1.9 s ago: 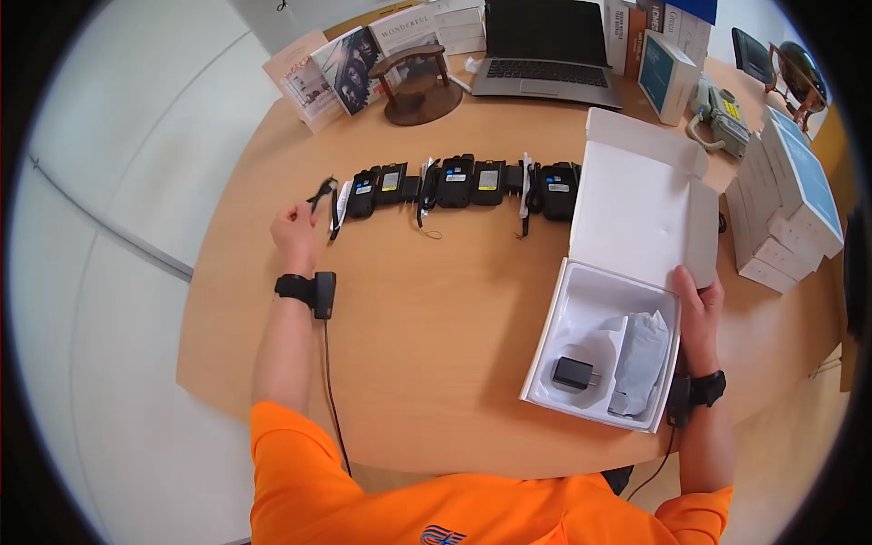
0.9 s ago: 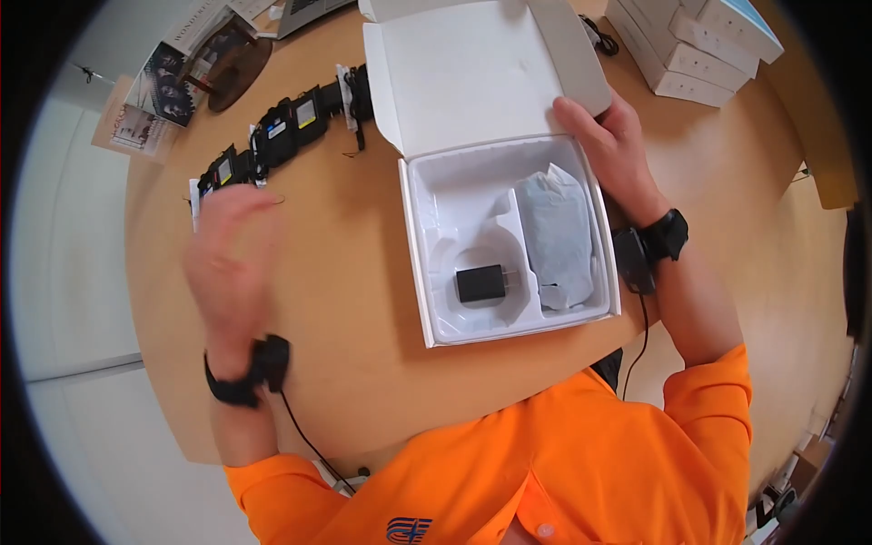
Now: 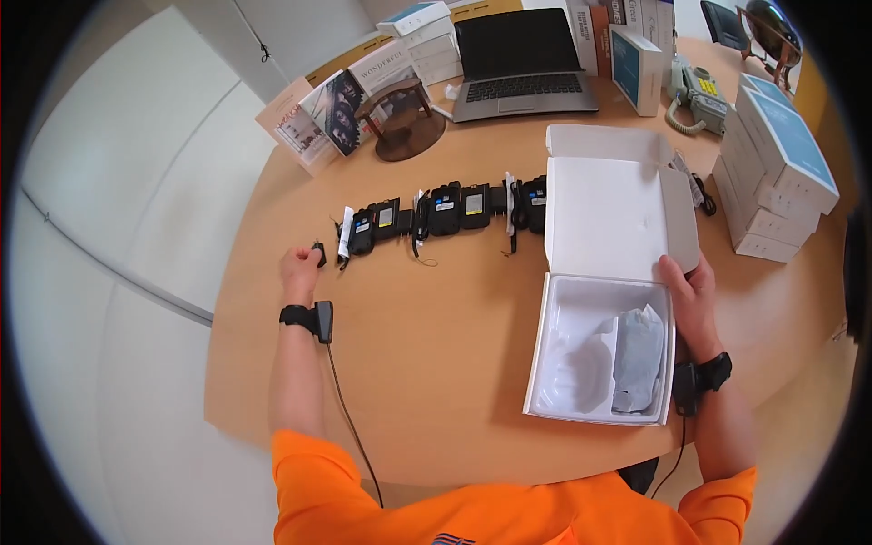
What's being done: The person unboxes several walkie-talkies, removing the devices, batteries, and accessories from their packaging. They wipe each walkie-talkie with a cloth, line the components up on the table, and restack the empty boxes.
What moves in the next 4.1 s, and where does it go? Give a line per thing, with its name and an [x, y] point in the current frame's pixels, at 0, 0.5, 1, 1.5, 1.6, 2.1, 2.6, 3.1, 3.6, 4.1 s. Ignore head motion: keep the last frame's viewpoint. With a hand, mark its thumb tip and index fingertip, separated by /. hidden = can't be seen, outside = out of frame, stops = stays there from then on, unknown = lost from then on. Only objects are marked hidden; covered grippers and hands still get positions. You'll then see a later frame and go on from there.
white cardboard box with blue lid: [605, 334] [618, 339] [628, 310] [637, 301] [638, 300] [635, 293] [672, 309] stops
translucent white plastic bag: [636, 358] [636, 358] [644, 370] [638, 365] [642, 367] [635, 368] [627, 314] [603, 303] [602, 312] [646, 295]
black walkie-talkie: hidden hidden hidden hidden hidden hidden [645, 322] [630, 312] [622, 321] [659, 382]
left hand: [316, 250]/[314, 252] [552, 306]/[548, 281] [654, 391]/[650, 350] [652, 378]/[646, 335] [655, 387]/[654, 340] [643, 379]/[645, 327] [633, 292]/[627, 254] [578, 240]/[587, 232] [570, 236]/[592, 243] [600, 140]/[638, 152]
right hand: [666, 259]/[662, 246] [664, 259]/[662, 241] [665, 258]/[664, 240] [670, 259]/[671, 243] [670, 259]/[671, 243] [670, 258]/[673, 242] [722, 247]/[731, 220] [648, 362]/[633, 343] [672, 332]/[622, 321] [682, 389]/[634, 344]

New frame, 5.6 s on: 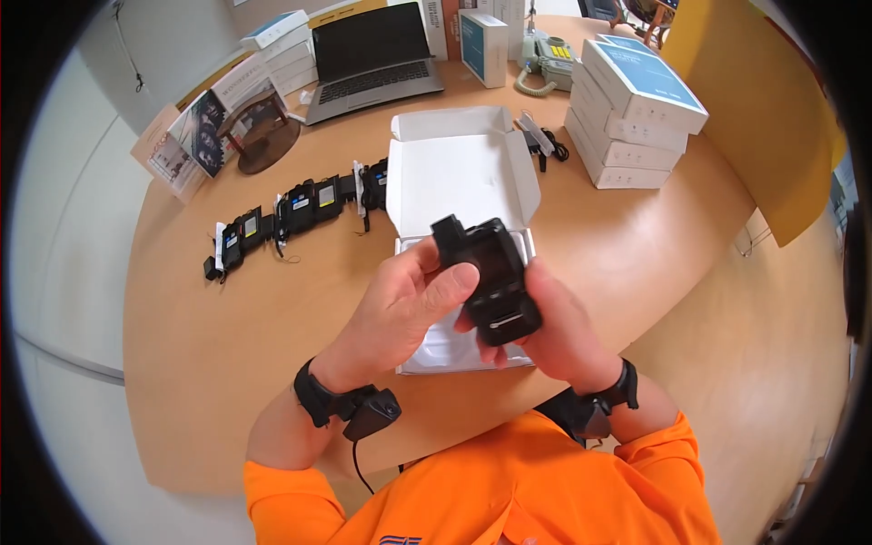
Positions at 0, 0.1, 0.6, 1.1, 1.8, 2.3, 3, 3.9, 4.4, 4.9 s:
white cardboard box with blue lid: [456, 211] [456, 211] [467, 271] [459, 270] [469, 280] [475, 299] [488, 296] [460, 225] [442, 247] [521, 57]
black walkie-talkie: [490, 282] [458, 281] [302, 295] [288, 293] [282, 306] stops
left hand: [468, 267]/[477, 247] [428, 266]/[450, 252] [319, 306]/[293, 276] [298, 298]/[271, 275] [399, 267]/[384, 235] [400, 288]/[399, 237] [417, 351]/[395, 271] [405, 250]/[368, 188] [392, 248]/[367, 206] [287, 294]/[270, 246]
right hand: [539, 249]/[469, 274] [495, 259]/[443, 295] [529, 161]/[517, 175] [529, 163]/[516, 154] [531, 245]/[535, 205] [535, 271]/[527, 222] [566, 309]/[561, 250] [575, 148]/[528, 158] [533, 241]/[509, 200] [621, 117]/[631, 32]

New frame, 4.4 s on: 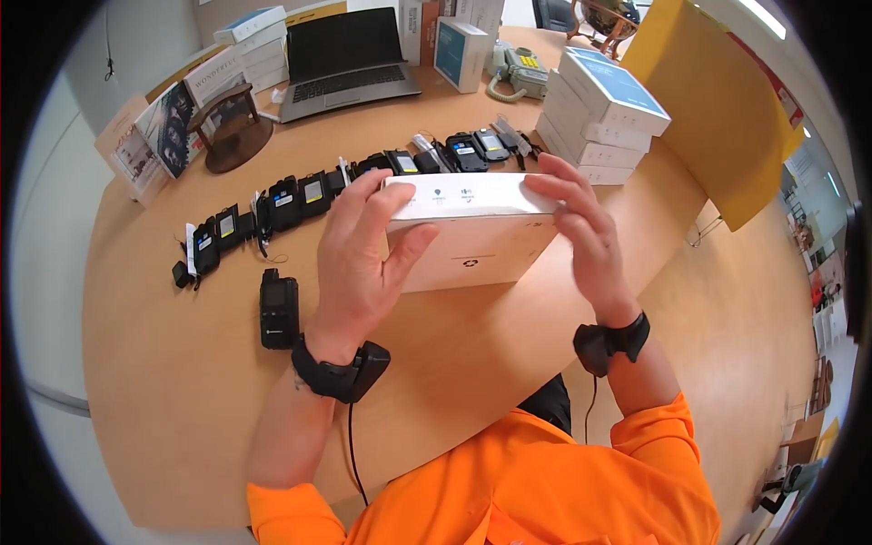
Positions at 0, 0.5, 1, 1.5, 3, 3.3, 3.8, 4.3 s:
white cardboard box with blue lid: [470, 229] [565, 65] [617, 71] [613, 78] stops
black walkie-talkie: [279, 309] [279, 309] [278, 297] [260, 314] [242, 338] [243, 338] [231, 331] [163, 321]
black battery pack with belt clip: hidden hidden hidden [258, 306] [232, 343] [233, 343] [243, 335] [263, 302]
left hand: [428, 228]/[403, 185] [314, 280]/[297, 224] [298, 308]/[265, 275] [221, 300]/[248, 285] [195, 321]/[228, 317] [198, 323]/[229, 316] [201, 319]/[220, 310] [152, 309]/[146, 311]
right hand: [558, 219]/[534, 184] [643, 119]/[654, 60] [653, 116]/[648, 71] [322, 329]/[318, 323] [277, 353]/[260, 330] [276, 353]/[259, 331] [274, 331]/[273, 325] [283, 299]/[286, 287]

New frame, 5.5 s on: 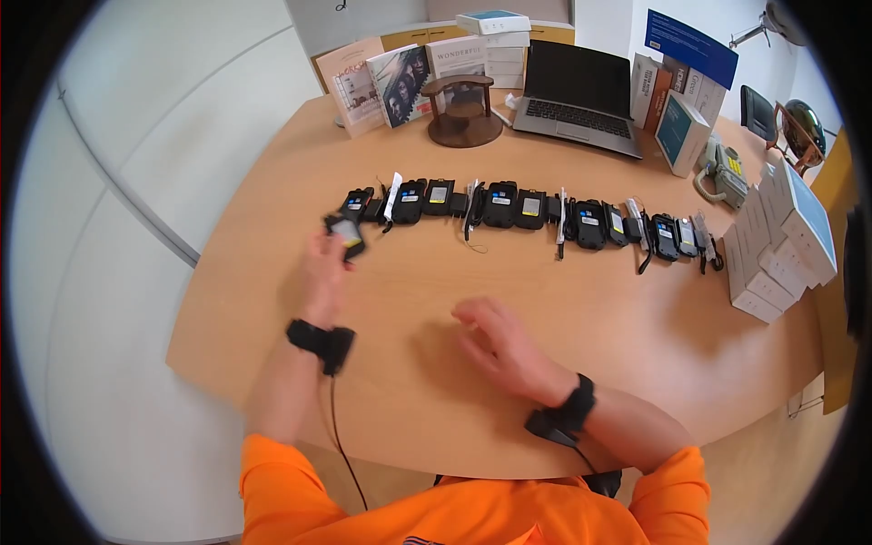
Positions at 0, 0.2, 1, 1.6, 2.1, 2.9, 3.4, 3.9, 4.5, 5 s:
black battery pack with belt clip: [346, 236] [310, 224] [325, 211] stops
left hand: [337, 234]/[331, 227] [304, 220]/[307, 222] [316, 246]/[315, 262] [369, 282]/[358, 298] stops
right hand: [465, 338]/[460, 316] [498, 366]/[492, 347] [501, 362]/[493, 351] outside outside/[564, 543] [562, 467]/[564, 446] [542, 478]/[532, 461] [515, 476]/[500, 454] [537, 463]/[498, 438] [539, 462]/[496, 438]

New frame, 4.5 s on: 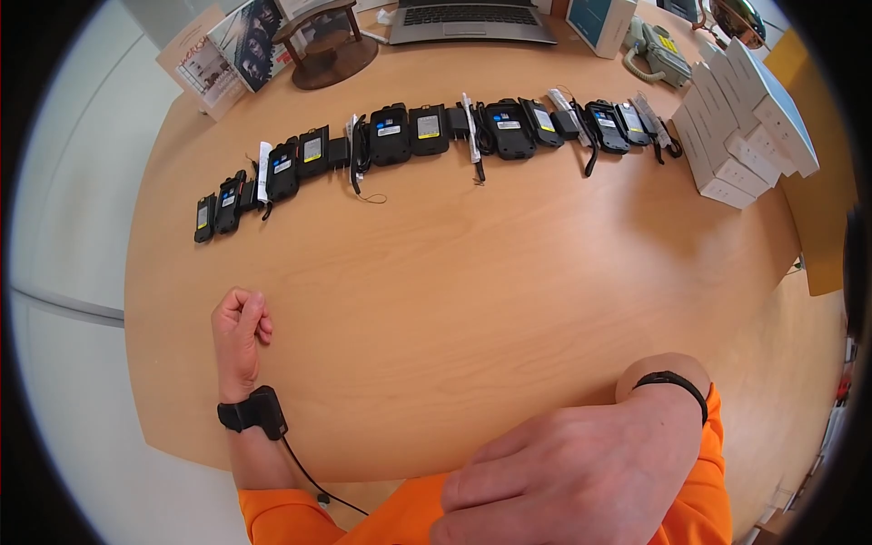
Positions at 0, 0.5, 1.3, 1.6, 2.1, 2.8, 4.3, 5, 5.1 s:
white cardboard box with blue lid: [773, 109] [773, 109] [773, 109] [773, 109] [773, 109] [773, 109] [774, 103] [609, 304] [601, 307]
right hand: outside/[454, 530] outside/[452, 529] outside/[472, 531] [545, 520]/[539, 496] [678, 290]/[676, 284] [685, 274]/[681, 273] [800, 164]/[809, 133] [676, 369]/[692, 336] [667, 373]/[683, 340]

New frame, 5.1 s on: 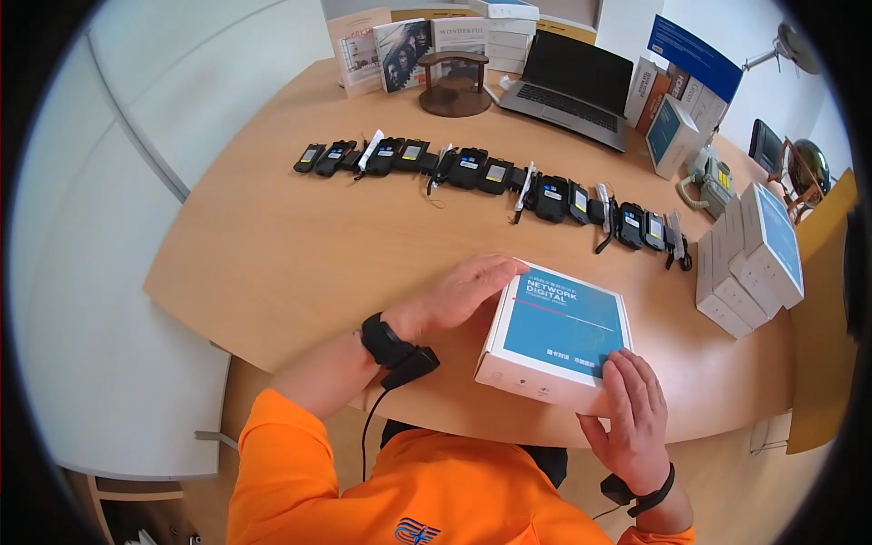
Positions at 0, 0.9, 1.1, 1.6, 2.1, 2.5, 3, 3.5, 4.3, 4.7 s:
white cardboard box with blue lid: [559, 335] [565, 310] [555, 317] [556, 302] stops
black battery pack with belt clip: [309, 157] [309, 157] [309, 157] [309, 157] [309, 157] [309, 157] [306, 161] [405, 182] [630, 254] [616, 256]
left hand: [512, 268]/[527, 263] [495, 272]/[511, 258] [498, 277]/[511, 258] [499, 300]/[514, 258] [506, 294]/[515, 254] [355, 153]/[354, 143] [309, 165]/[304, 169] [397, 185]/[403, 177] [335, 138]/[333, 142] [317, 153]/[315, 165]
right hand: [594, 408]/[609, 365] [693, 281]/[686, 267] [688, 297]/[681, 283] [660, 228]/[690, 199] [634, 265]/[653, 234] [660, 266]/[651, 254] [645, 266]/[638, 255] [616, 266]/[606, 251] [632, 256]/[629, 234] [625, 256]/[624, 232]

